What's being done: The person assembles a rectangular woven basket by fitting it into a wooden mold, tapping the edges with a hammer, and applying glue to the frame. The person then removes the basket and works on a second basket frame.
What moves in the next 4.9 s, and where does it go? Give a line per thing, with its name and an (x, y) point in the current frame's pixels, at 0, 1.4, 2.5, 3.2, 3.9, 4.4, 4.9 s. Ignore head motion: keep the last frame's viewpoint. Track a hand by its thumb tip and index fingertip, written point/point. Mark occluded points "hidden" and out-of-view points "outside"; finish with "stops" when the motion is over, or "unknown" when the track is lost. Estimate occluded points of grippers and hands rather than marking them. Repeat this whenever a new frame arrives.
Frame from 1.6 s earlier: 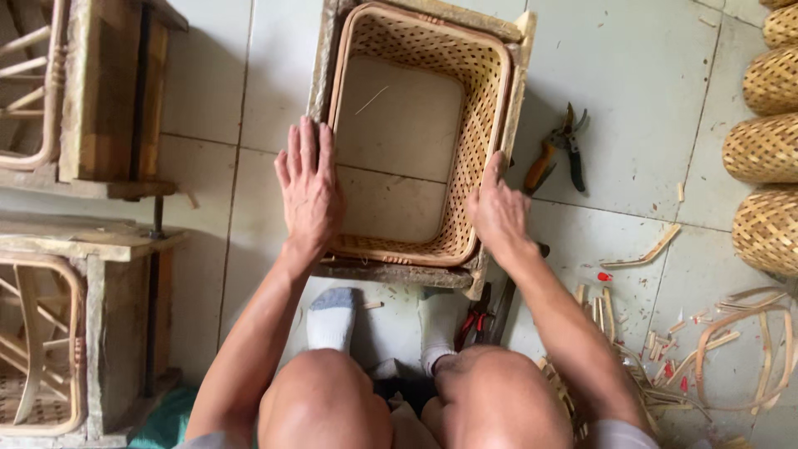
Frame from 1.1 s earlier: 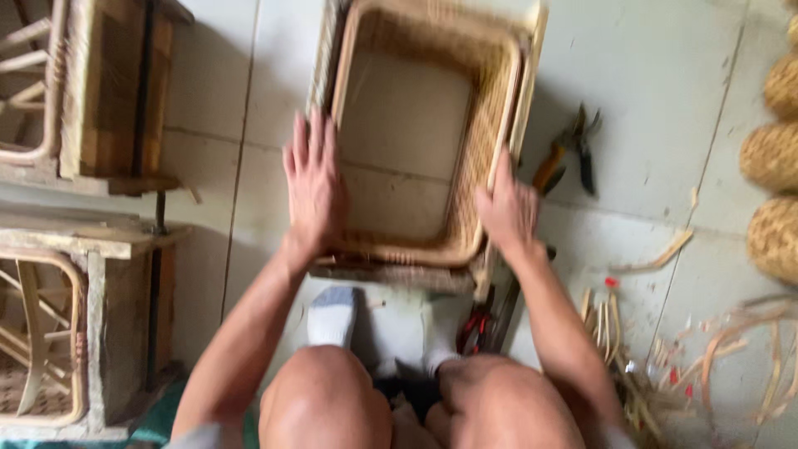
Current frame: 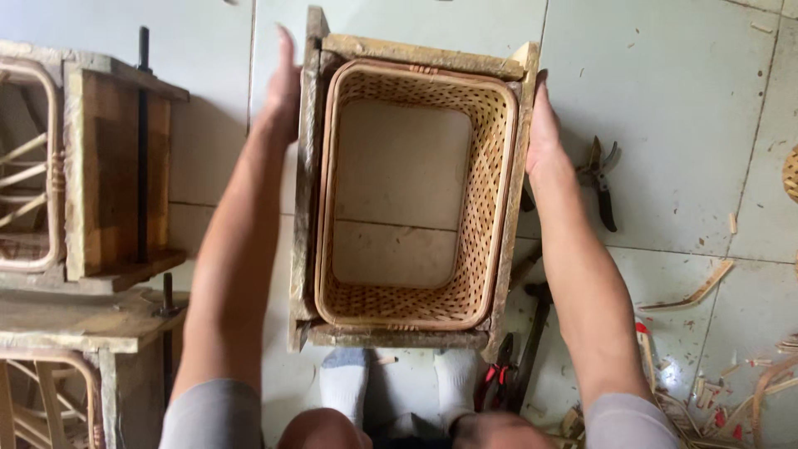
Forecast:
rectangular woven basket: (415, 196) (401, 179) (407, 175) (409, 164) (409, 165) (407, 174) (403, 160)
wooden mold with reddish interior: (414, 193) (400, 189) (400, 186) (402, 179) (401, 181) (401, 191) (396, 179)
wooden-handled knife: (525, 262) (525, 262) (533, 276) (532, 265) (550, 266) (571, 335) (579, 343)
left hand: (283, 23)/(295, 55) (324, 330)/(314, 319) (392, 294)/(372, 294) (396, 296)/(379, 293) (396, 298)/(378, 297) (394, 295)/(377, 291) (375, 293)/(362, 290)
right hand: (548, 60)/(508, 78) (548, 268)/(548, 259) (511, 262)/(521, 235) (518, 223)/(523, 210) (542, 223)/(537, 216) (574, 309)/(587, 303) (499, 237)/(520, 206)

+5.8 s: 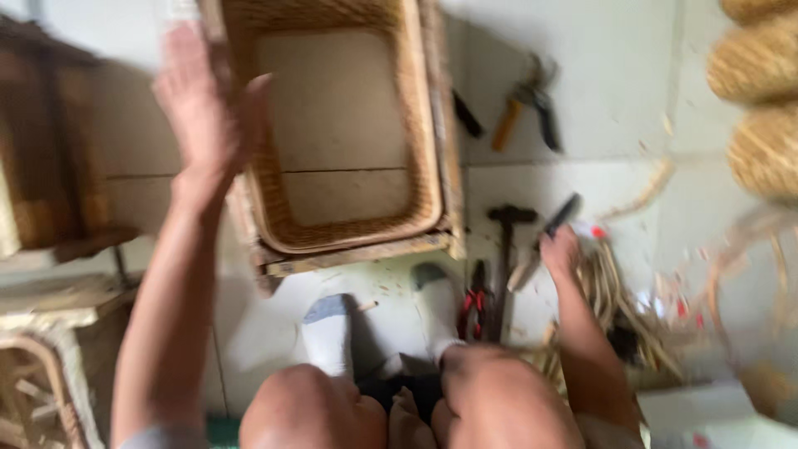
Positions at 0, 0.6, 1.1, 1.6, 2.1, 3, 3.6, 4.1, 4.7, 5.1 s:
rectangular woven basket: (332, 118) (281, 72) (255, 60) (295, 81) (322, 108) (294, 110) hidden hidden outside outside
wooden mold with reddish interior: (334, 131) (340, 104) (332, 95) (326, 97) (335, 112) (335, 112) (335, 112) (335, 112) (328, 99) (361, 114)
wooden-handled knife: (545, 241) outside outside (535, 100) (487, 178) stops
left hand: (261, 90)/(186, 33) (242, 78)/(227, 23) (255, 88)/(233, 27) (285, 159)/(232, 106) (265, 182)/(234, 134) (238, 182)/(180, 114) (289, 167)/(289, 134) (250, 165)/(226, 125) outside unknown
right hand: (537, 224)/(547, 225) outside outside (534, 92)/(545, 103) (431, 151)/(451, 104) (483, 106)/(496, 28) (608, 29)/outside (474, 107)/(453, 83) (434, 133)/(436, 92) (451, 214)/(460, 193)

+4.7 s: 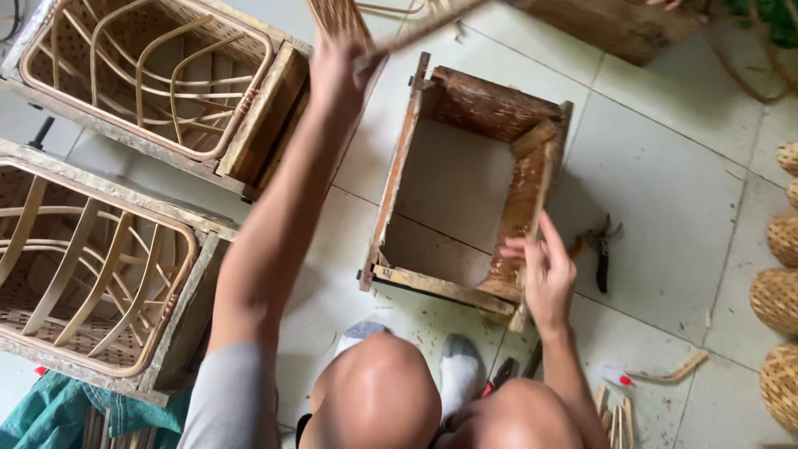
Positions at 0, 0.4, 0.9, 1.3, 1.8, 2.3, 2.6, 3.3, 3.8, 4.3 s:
rectangular woven basket: (380, 19) (356, 27) (334, 35) (355, 29) stops
wooden mold with reddish interior: (464, 190) (468, 209) (462, 211) (455, 211) (440, 223) (436, 229) (444, 228) (428, 240) (431, 231) (442, 230)
right hand: (531, 243)/(542, 217) (509, 312)/(523, 299) (514, 316)/(528, 303) (498, 283)/(528, 270) (490, 289)/(520, 281) (540, 225)/(549, 218) (510, 203)/(516, 201) (480, 356)/(484, 345) (471, 337)/(488, 335) (590, 313)/(567, 291)

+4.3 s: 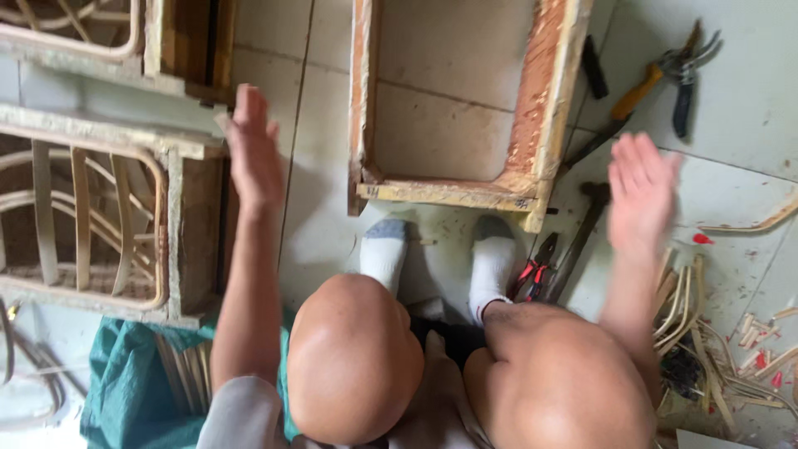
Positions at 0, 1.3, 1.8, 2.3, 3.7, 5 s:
wooden mold with reddish interior: (459, 87) (424, 89) stops
left hand: (242, 118)/(244, 88) outside outside outside outside outside
right hand: (667, 157)/(634, 134) outside outside outside outside outside

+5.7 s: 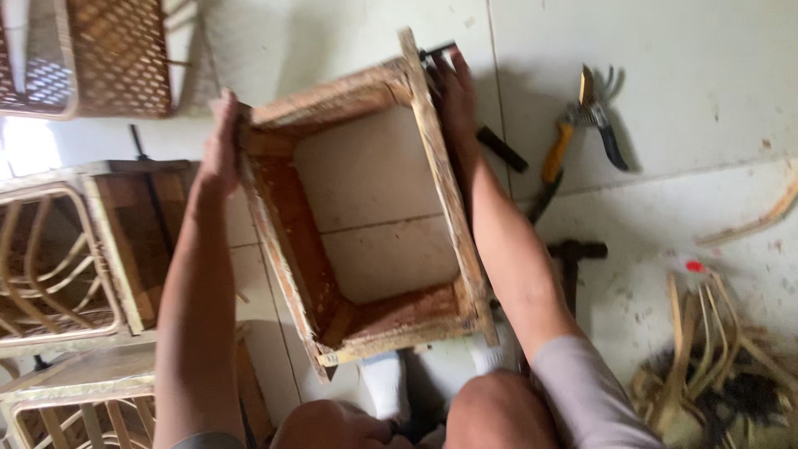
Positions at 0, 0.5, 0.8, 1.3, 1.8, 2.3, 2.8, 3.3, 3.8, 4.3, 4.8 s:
wooden mold with reddish interior: (364, 210) (363, 209) (362, 208) (353, 202) (348, 197) (351, 198) (348, 196) (352, 192) (349, 194) (346, 198) (344, 187)
left hand: (224, 72)/(247, 73) (226, 73)/(245, 83) (227, 76)/(245, 88) (272, 185)/(265, 178) (320, 302)/(315, 292) (323, 303)/(335, 292) (320, 301)/(331, 295) (324, 298)/(336, 294) (324, 300)/(332, 293) (322, 302)/(325, 289) (326, 299)/(319, 294)
right hand: (439, 56)/(444, 37) (444, 67)/(447, 44) (439, 74)/(437, 45) (569, 249)/(554, 238) (501, 304)/(498, 282) (494, 285)/(487, 277) (493, 290)/(485, 278) (491, 291)/(485, 281) (496, 294)/(489, 282) (517, 297)/(508, 270) (520, 302)/(523, 278)

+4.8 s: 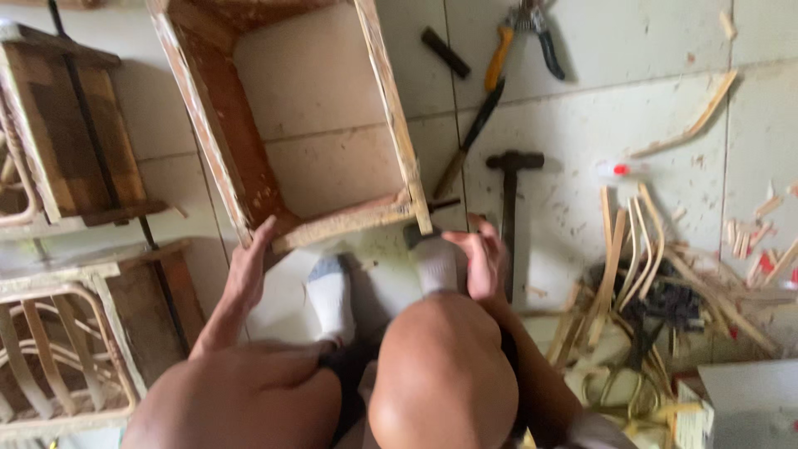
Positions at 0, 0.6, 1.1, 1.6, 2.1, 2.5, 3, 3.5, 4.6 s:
wooden mold with reddish interior: (293, 112) (299, 129) (296, 131) (315, 133) (343, 113) (333, 117) (312, 116) (318, 104) (293, 123)
short black socket wrench: (445, 52) (449, 64) (467, 203) (460, 197) (472, 186) (468, 192) (459, 199) (463, 190) (500, 165)
left hand: (271, 223)/(268, 227) (295, 278)/(268, 273) (287, 253)/(282, 251) (292, 250)/(287, 252) (300, 243)/(297, 238) (296, 243)/(292, 239) (290, 246)/(286, 248) (294, 235)/(288, 234) (265, 296)/(245, 251)
right hand: (466, 230)/(470, 211) (453, 89)/(455, 70) (481, 208)/(474, 201) (461, 214)/(464, 194) (467, 197)/(470, 179) (468, 204)/(468, 183) (456, 207)/(455, 189) (458, 205)/(466, 193) (487, 208)/(491, 199)

